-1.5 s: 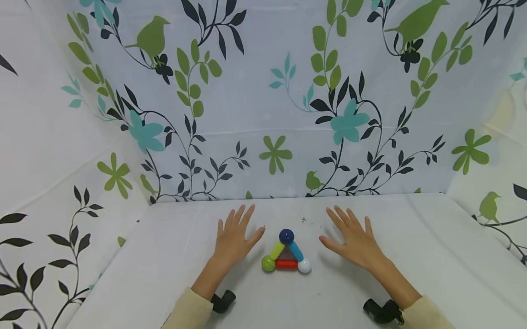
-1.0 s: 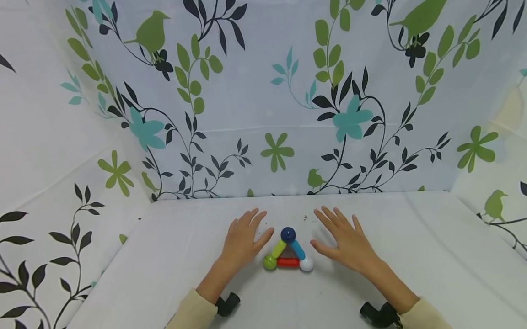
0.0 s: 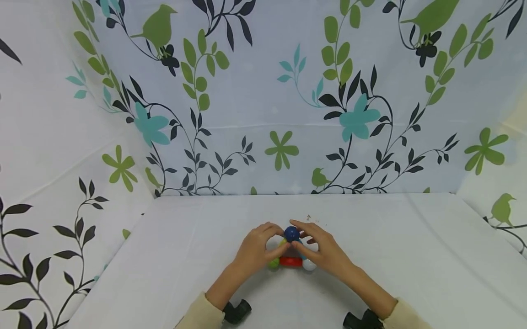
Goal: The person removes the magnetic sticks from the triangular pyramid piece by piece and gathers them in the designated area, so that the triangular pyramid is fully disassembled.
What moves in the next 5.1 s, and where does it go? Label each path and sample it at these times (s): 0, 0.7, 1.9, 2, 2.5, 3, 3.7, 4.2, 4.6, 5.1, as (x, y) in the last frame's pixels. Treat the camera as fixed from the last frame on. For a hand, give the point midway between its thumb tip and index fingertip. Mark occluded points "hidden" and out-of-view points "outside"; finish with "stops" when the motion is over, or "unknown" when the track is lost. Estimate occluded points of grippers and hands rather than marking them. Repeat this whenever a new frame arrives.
dark blue magnetic ball: (291, 234) (292, 235) (293, 233) (293, 233) (293, 234) (293, 234) (293, 233) (297, 232) (305, 228) (320, 227)
yellow-green magnetic stick: (282, 244) (282, 244) (274, 245) (273, 245) (264, 246) (262, 253) stops
light blue magnetic stick: (304, 252) (304, 252) (304, 252) (304, 252) (304, 252) (304, 252) (304, 252) (304, 252) (307, 246) (315, 244)
left hand: (284, 241) (285, 242) (275, 236) (272, 235) (257, 237) (255, 245) (277, 257) stops
right hand: (287, 233) (286, 235) (289, 235) (289, 235) (288, 235) (288, 235) (288, 233) (291, 232) (299, 228) (314, 225)

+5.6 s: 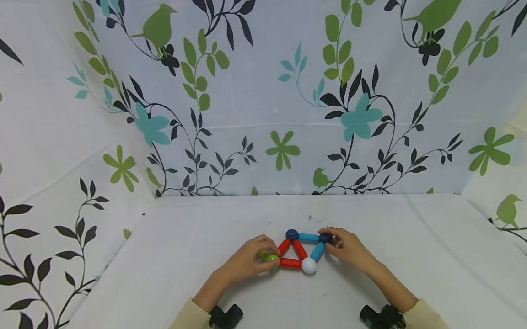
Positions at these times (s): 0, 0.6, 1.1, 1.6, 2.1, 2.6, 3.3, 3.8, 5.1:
dark blue magnetic ball: (326, 239) (326, 242) (314, 254) (306, 262) (306, 263) (307, 261) (308, 261) (308, 261) (313, 228)
dark blue magnetic ball: (291, 235) (292, 236) (282, 240) (276, 243) (276, 243) (276, 243) hidden hidden (276, 243)
yellow-green magnetic stick: (263, 255) (261, 253) (245, 245) (240, 245) stops
light blue magnetic stick: (318, 252) (317, 254) (301, 265) (290, 270) (289, 272) (290, 276) stops
light blue magnetic stick: (309, 238) (309, 240) (297, 247) (291, 252) (290, 251) (291, 251) (293, 254) (293, 253) (290, 250)
green magnetic ball: (273, 260) (270, 258) (256, 258) (243, 259) stops
white magnetic ball: (309, 266) (306, 267) (286, 275) hidden hidden hidden (271, 279) stops
red magnetic stick: (291, 263) (289, 264) (269, 265) hidden hidden hidden hidden hidden hidden
red magnetic stick: (284, 247) (282, 247) (267, 250) (252, 252) (253, 252) (253, 252) (253, 252) (253, 252) hidden
red magnetic stick: (300, 249) (299, 251) (283, 257) hidden hidden hidden hidden hidden (272, 261)
left hand: (276, 260) (276, 256) (283, 259) (291, 267) (292, 270) (295, 272) (294, 256) (294, 252) (284, 243)
right hand: (317, 238) (318, 241) (306, 254) (298, 262) (298, 262) (298, 261) (299, 261) (299, 261) (306, 228)

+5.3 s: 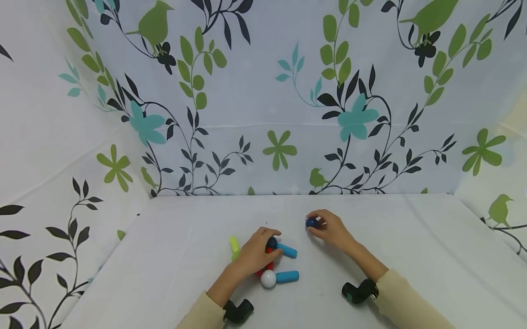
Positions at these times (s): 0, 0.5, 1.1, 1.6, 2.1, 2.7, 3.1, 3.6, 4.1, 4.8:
light blue magnetic stick: (287, 250) (287, 250) (287, 250) (287, 250) (287, 250) (286, 249) (287, 249) (289, 251) (293, 247) (313, 242)
right hand: (305, 223) (306, 218) (307, 217) (303, 226) (290, 240) (282, 250) (282, 251) (283, 251) (288, 249) (308, 242)

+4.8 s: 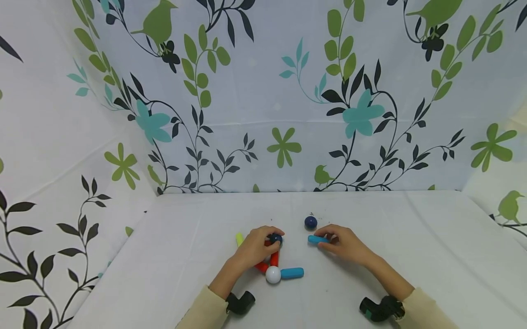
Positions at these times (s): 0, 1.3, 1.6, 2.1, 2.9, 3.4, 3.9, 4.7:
light blue magnetic stick: (318, 239) (331, 223) stops
left hand: (277, 239) (277, 239) (277, 239) (278, 239) (277, 263) (274, 275) stops
right hand: (312, 239) (326, 222) (328, 222) (329, 224) (314, 243) (302, 255) (290, 271) (287, 274)

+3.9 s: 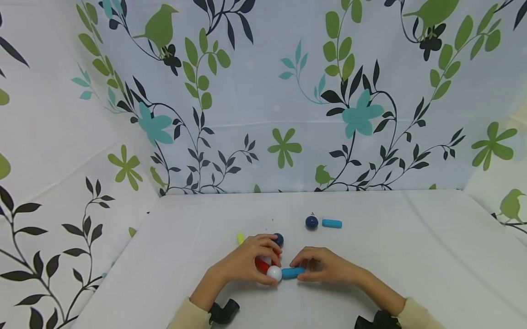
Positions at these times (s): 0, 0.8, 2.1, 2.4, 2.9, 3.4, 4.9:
dark blue magnetic ball: (278, 239) (278, 239) (278, 239) (278, 239) (278, 239) (278, 239) (292, 259)
yellow-green magnetic stick: (241, 239) (241, 239) (241, 239) (241, 239) (241, 239) hidden (261, 237)
light blue magnetic stick: (292, 272) (293, 274) (325, 244) (330, 238) (332, 236) (333, 236) hidden
white magnetic ball: (274, 273) (274, 273) (274, 274) (274, 274) (274, 274) (274, 274) (271, 293)
red magnetic stick: (262, 265) (262, 265) (262, 265) (262, 265) (262, 265) (262, 265) (267, 280)
red magnetic stick: hidden hidden hidden hidden hidden (262, 247) (276, 258)
red magnetic stick: (275, 258) (275, 258) (275, 258) (275, 258) (275, 258) (275, 258) (282, 275)
right hand: (291, 270) (288, 273) (319, 244) (325, 238) (328, 235) (329, 235) (311, 246)

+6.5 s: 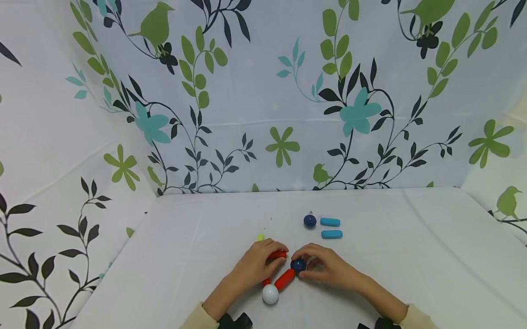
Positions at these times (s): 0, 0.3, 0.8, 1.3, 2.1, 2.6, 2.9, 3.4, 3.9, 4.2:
dark blue magnetic ball: (298, 265) (298, 264) (299, 264) (300, 266) (305, 251) (308, 239) (311, 237) (310, 236) (314, 237) (308, 237)
left hand: (282, 256) (282, 257) (289, 269) (287, 274) (288, 279) (288, 279) (289, 280) (284, 267) (270, 255) (268, 257)
right hand: (291, 265) (291, 265) (292, 264) (291, 266) (297, 252) (302, 240) stops

